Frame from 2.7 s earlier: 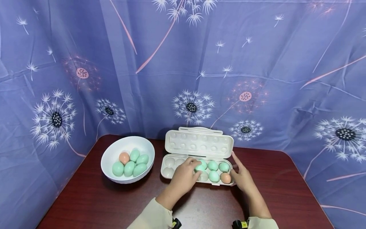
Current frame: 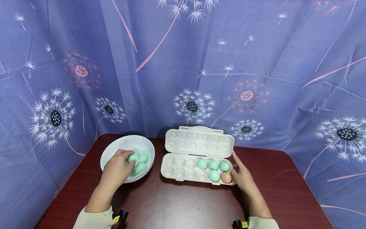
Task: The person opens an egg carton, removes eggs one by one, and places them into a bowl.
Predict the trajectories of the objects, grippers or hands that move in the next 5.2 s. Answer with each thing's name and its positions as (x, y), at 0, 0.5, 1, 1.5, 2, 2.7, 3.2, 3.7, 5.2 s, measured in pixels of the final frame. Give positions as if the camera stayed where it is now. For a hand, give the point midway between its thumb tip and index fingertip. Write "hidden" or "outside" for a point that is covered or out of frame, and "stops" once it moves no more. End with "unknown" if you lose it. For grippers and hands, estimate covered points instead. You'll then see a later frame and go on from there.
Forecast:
left hand: (136, 157) (134, 159) (136, 157) (135, 158) (134, 160) (135, 161) (134, 160) (140, 154) (191, 156)

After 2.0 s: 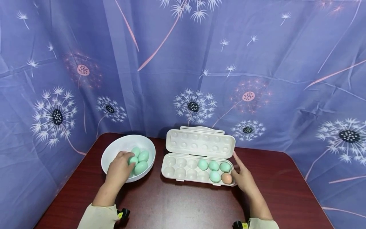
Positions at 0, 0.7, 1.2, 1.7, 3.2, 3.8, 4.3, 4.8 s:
left hand: (135, 159) (136, 161) (135, 159) (141, 154) (192, 157) (206, 161) (210, 163) (207, 164)

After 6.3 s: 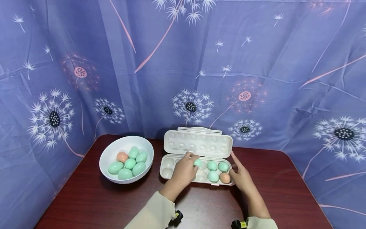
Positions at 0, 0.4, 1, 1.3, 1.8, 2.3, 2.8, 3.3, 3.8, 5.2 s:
mint green egg: (197, 163) (192, 159) (182, 154) (176, 152) (164, 148) (148, 143) (143, 148) (146, 152) (146, 154) (147, 157)
left hand: (201, 162) (196, 158) (186, 153) (179, 151) (167, 147) (151, 141) (146, 145) (148, 150) (149, 153) (150, 156)

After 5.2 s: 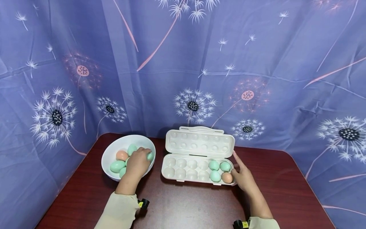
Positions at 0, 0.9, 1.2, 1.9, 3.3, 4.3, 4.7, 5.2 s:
left hand: (151, 155) (153, 147) (157, 146) (176, 149) (215, 172) (220, 174) stops

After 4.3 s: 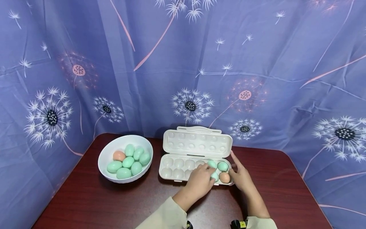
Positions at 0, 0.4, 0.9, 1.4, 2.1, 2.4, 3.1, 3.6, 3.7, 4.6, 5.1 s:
mint green egg: (214, 176) (214, 176) (213, 176) (212, 172) (202, 166) (199, 165) (187, 161) (178, 158) (176, 156) (154, 145) (144, 145)
left hand: (217, 174) (217, 174) (217, 175) (216, 172) (206, 165) (201, 163) (189, 160) (181, 157) (180, 156) (157, 143) (146, 143)

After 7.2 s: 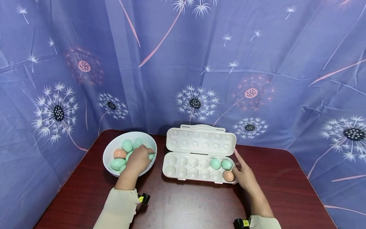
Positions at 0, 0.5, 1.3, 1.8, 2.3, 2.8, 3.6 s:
left hand: (153, 156) (153, 156) (155, 148) (167, 148) (181, 151) (196, 155) (217, 165)

